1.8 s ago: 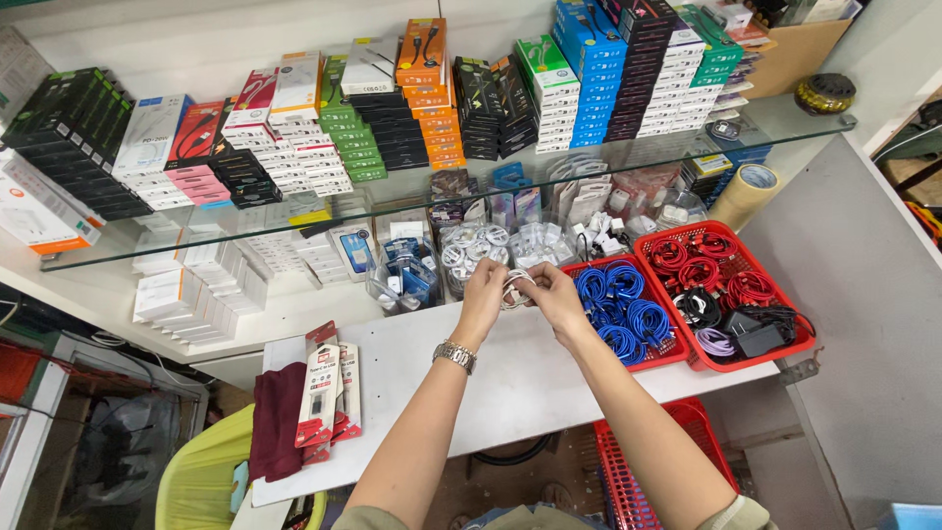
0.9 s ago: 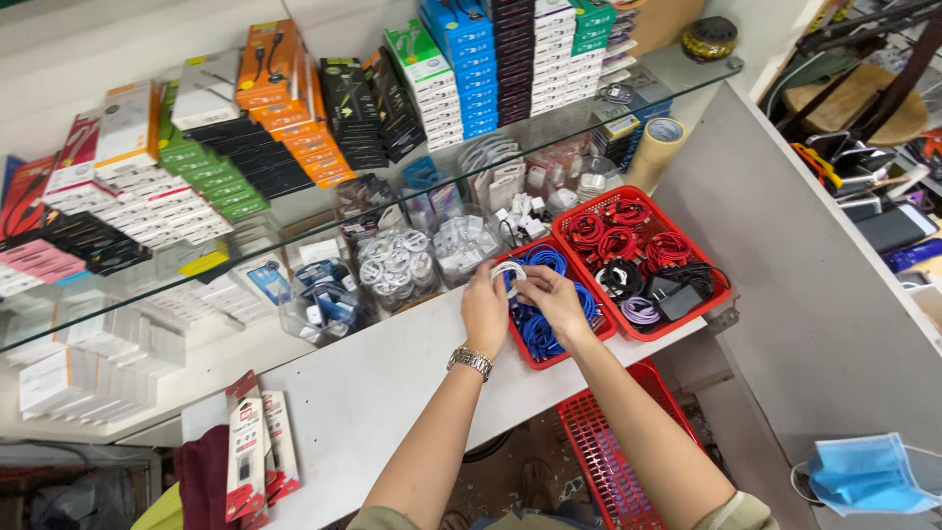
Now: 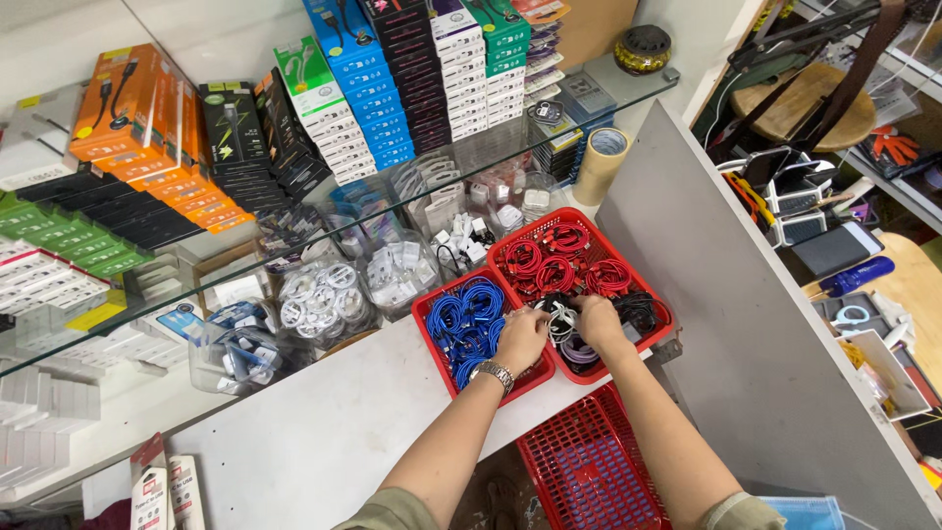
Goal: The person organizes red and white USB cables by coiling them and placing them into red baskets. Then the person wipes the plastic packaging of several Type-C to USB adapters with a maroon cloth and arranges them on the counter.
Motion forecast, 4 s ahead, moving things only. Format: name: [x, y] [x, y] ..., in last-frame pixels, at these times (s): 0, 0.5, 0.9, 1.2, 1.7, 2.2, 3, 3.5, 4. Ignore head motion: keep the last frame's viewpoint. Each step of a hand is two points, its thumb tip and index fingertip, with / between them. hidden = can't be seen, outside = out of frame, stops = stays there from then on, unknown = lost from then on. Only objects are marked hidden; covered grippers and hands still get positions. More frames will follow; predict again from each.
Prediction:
maroon cloth: [106, 520] [106, 520] [106, 520] [106, 520] [106, 520] outside [147, 463] [276, 421] [275, 437]
left hand: [544, 324]/[550, 319] [529, 315]/[535, 312] [511, 314]/[516, 307] [445, 309]/[448, 300] [274, 373]/[275, 362] [108, 485]/[101, 477] [31, 494]/[24, 490] [260, 460]/[223, 459] [254, 452]/[228, 456]
right hand: [577, 313]/[571, 300] [591, 288]/[599, 287] [541, 285]/[542, 280] [463, 300]/[461, 291] [299, 362]/[296, 353] [163, 454]/[165, 448] [152, 437]/[157, 439] [267, 423]/[281, 399] [266, 435]/[279, 407]

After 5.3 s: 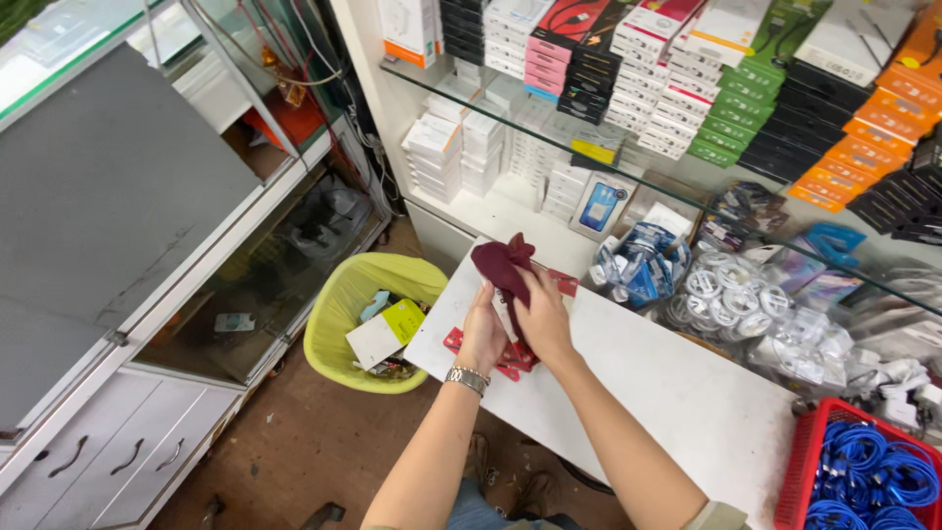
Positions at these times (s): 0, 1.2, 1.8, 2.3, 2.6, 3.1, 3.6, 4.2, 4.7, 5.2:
maroon cloth: [503, 268] [611, 303] [684, 390] [709, 388] [619, 368] [583, 361] [601, 335] [679, 454] outside outside
red and white adapter package: [503, 314] [534, 289] [614, 304] [617, 373] stops
red and white adapter package: hidden [553, 316] [553, 316] [559, 312] [555, 308] [556, 315] [585, 311] [629, 392] [638, 519] outside
left hand: [487, 278]/[497, 267] [529, 280]/[524, 259] [626, 320]/[605, 284] [571, 343]/[536, 305] [560, 333]/[524, 306] [551, 327]/[530, 320] [572, 333]/[577, 334] [609, 383]/[614, 386] [626, 482]/[628, 475] outside
right hand: [520, 297]/[522, 265] [602, 292]/[590, 290] [691, 387]/[675, 384] [718, 385]/[703, 382] [616, 360]/[611, 355] [581, 354]/[579, 346] [582, 347]/[611, 333] [669, 429]/[690, 419] outside/[695, 506] outside

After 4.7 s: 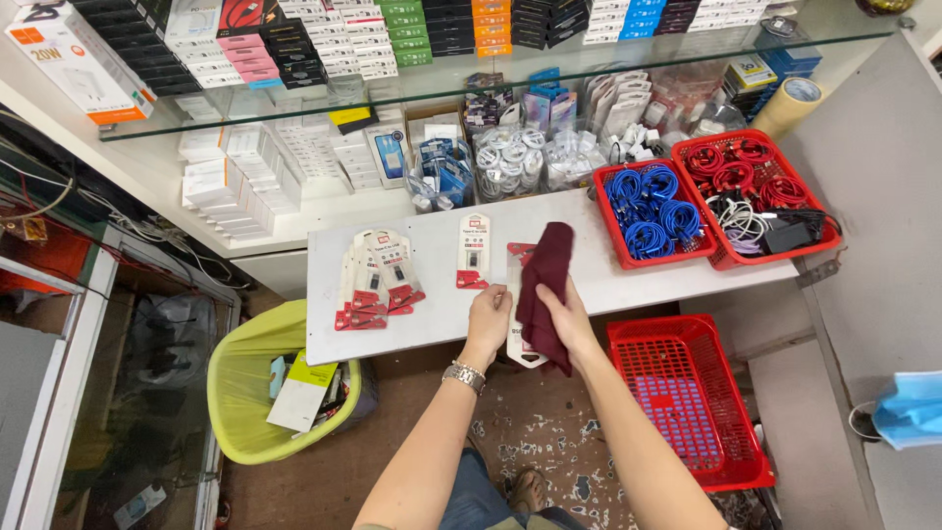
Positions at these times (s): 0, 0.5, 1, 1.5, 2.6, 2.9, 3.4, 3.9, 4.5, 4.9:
maroon cloth: [546, 291] [582, 286] [642, 291] [633, 306] [579, 327] [601, 400] [582, 377] [613, 342] [639, 359] [600, 360]
red and white adapter package: [520, 302] [544, 337] [531, 327] [567, 361] [536, 305] [536, 307] [549, 313] [572, 335] [578, 344] [552, 331]
left hand: [506, 294]/[508, 292] [535, 333]/[540, 317] [522, 330]/[531, 319] [556, 358]/[563, 344] [537, 296]/[549, 290] [507, 278]/[540, 272] [526, 303]/[559, 297] [542, 292]/[553, 314] [534, 320]/[555, 288] [529, 307]/[558, 277]
right hand: [552, 284]/[550, 273] [585, 276]/[593, 266] [648, 276]/[656, 268] [626, 298]/[642, 295] [573, 332]/[592, 303] [607, 407]/[613, 371] [595, 391]/[601, 353] [606, 384]/[619, 347] [632, 335]/[643, 333] [593, 331]/[608, 317]

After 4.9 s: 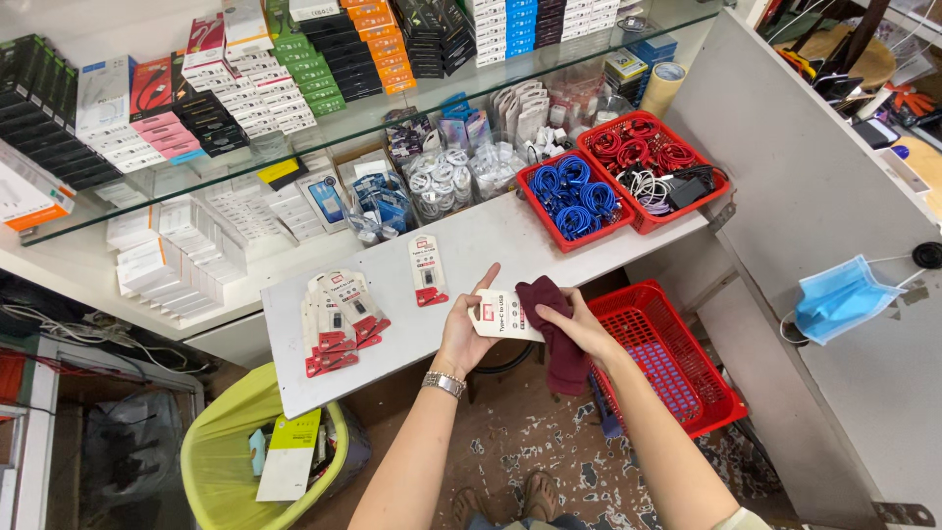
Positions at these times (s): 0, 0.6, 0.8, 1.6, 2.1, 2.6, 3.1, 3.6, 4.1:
maroon cloth: [556, 331] [545, 301] [558, 303] [529, 290] [526, 318] [512, 310] [466, 285] [444, 270] [412, 285]
red and white adapter package: [505, 314] [493, 287] [497, 282] [497, 275] [498, 311] [416, 260] [431, 264] stops
left hand: [479, 297]/[499, 264] [492, 292]/[493, 273] [479, 288]/[479, 268] [507, 275]/[481, 261] [425, 260]/[436, 254] [394, 256]/[396, 256] [347, 281]/[338, 278] [343, 283]/[335, 282] [345, 281]/[343, 278]
right hand: [542, 305]/[555, 292] [546, 296]/[562, 274] [558, 308]/[567, 282] [512, 281]/[516, 263] [508, 312]/[508, 298] [483, 302]/[481, 292] [447, 279]/[453, 273] [424, 258]/[445, 251] [389, 273]/[406, 271]

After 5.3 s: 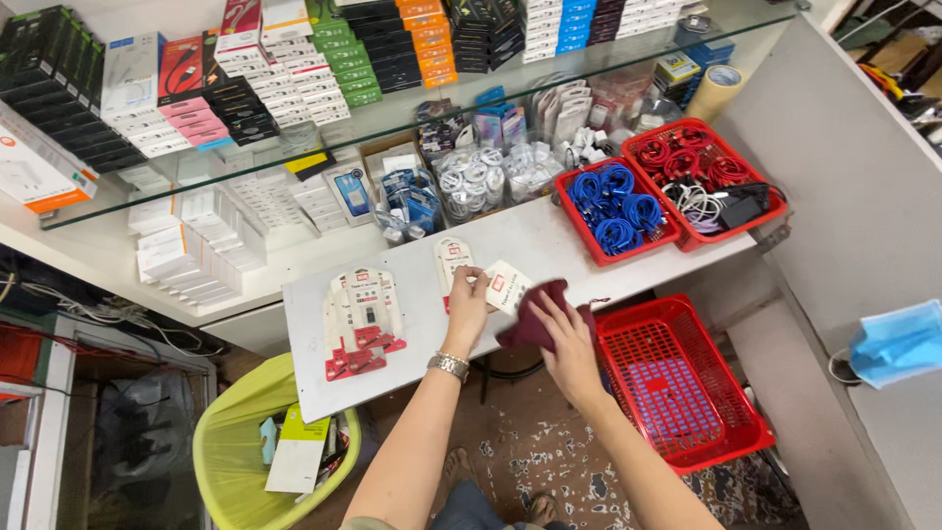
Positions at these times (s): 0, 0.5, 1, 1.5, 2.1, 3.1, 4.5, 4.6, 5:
maroon cloth: [542, 319] [634, 344] [652, 362] [650, 351] [612, 348] [674, 328] [630, 307] [685, 305] [694, 296]
red and white adapter package: [509, 290] [581, 306] [601, 329] [586, 295] [581, 306] [625, 360] [613, 371] [628, 362] [620, 351]
left hand: [483, 275]/[483, 273] [546, 281]/[545, 279] [565, 283]/[565, 283] [533, 271]/[534, 272] [562, 290]/[582, 282] [620, 330]/[630, 313] [629, 366]/[638, 346] [622, 376]/[631, 356] [618, 365]/[623, 332]
right hand: [544, 352]/[536, 308] [638, 363]/[638, 324] [645, 350]/[641, 332] [652, 376]/[650, 336] [602, 362]/[618, 322] [684, 306]/[689, 289] [630, 316]/[645, 283] [682, 297]/[686, 291] [683, 290]/[689, 292]

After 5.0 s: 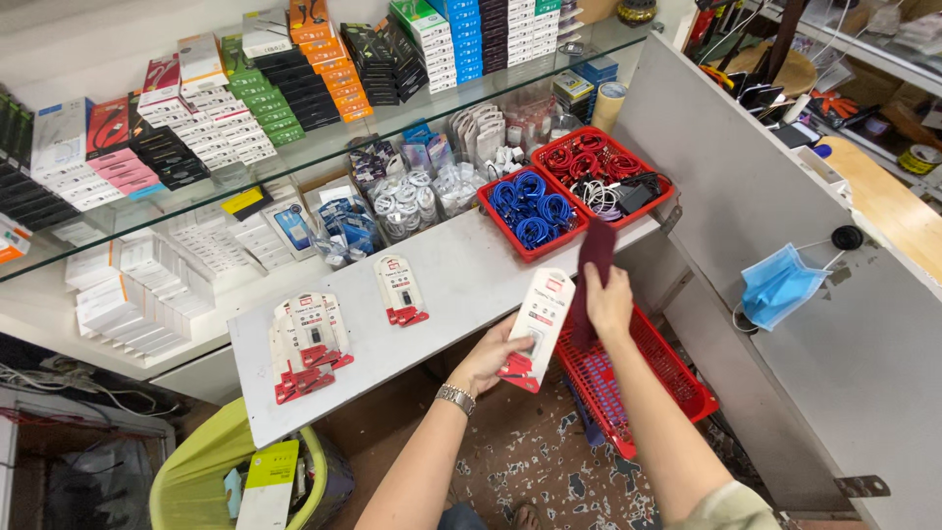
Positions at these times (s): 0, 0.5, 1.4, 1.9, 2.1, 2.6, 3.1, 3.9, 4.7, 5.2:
maroon cloth: [593, 272] [587, 296] [538, 308] [550, 293] [545, 300] [560, 335] [574, 323] [548, 339] [473, 332] [452, 321]
red and white adapter package: [536, 328] [512, 311] [506, 310] [520, 311] [514, 296] [467, 264] [467, 274] [517, 301] [445, 291] [403, 296]
left hand: [533, 340]/[539, 312] [499, 308]/[510, 294] [501, 288]/[511, 287] [518, 283]/[521, 272] [505, 274]/[506, 262] [440, 258]/[455, 251] [441, 260]/[457, 253] [497, 281]/[501, 270] [447, 288]/[429, 280] [412, 290]/[376, 291]
right hand: [581, 267]/[591, 271] [574, 285]/[582, 275] [521, 298]/[521, 297] [544, 276]/[538, 273] [530, 293]/[528, 288] [563, 311]/[558, 307] [572, 299]/[573, 291] [547, 315]/[543, 309] [476, 307]/[474, 304] [449, 288]/[450, 300]

